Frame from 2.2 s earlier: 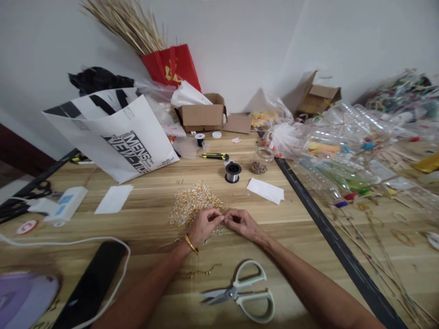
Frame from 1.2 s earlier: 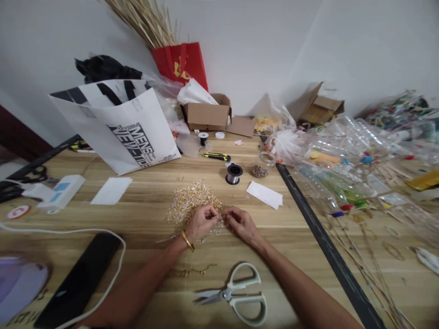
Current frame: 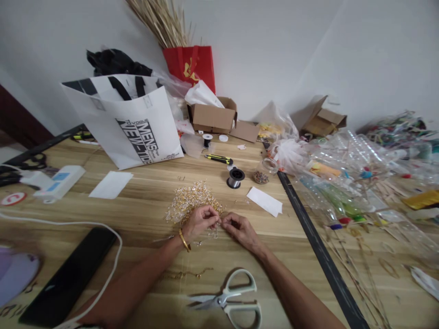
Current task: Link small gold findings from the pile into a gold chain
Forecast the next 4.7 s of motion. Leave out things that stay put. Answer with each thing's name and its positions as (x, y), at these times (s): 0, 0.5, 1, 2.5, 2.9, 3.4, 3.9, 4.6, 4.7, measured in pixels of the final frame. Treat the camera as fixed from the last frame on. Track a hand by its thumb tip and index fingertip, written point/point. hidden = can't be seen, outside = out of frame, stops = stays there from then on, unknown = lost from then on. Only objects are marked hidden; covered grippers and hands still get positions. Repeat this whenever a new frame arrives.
left hand: (222, 218)/(218, 219) (223, 221)/(219, 218) (224, 230)/(224, 228) (225, 221)/(220, 223) (224, 222)/(219, 222) (221, 223)/(218, 222) (222, 221)/(220, 221) stops

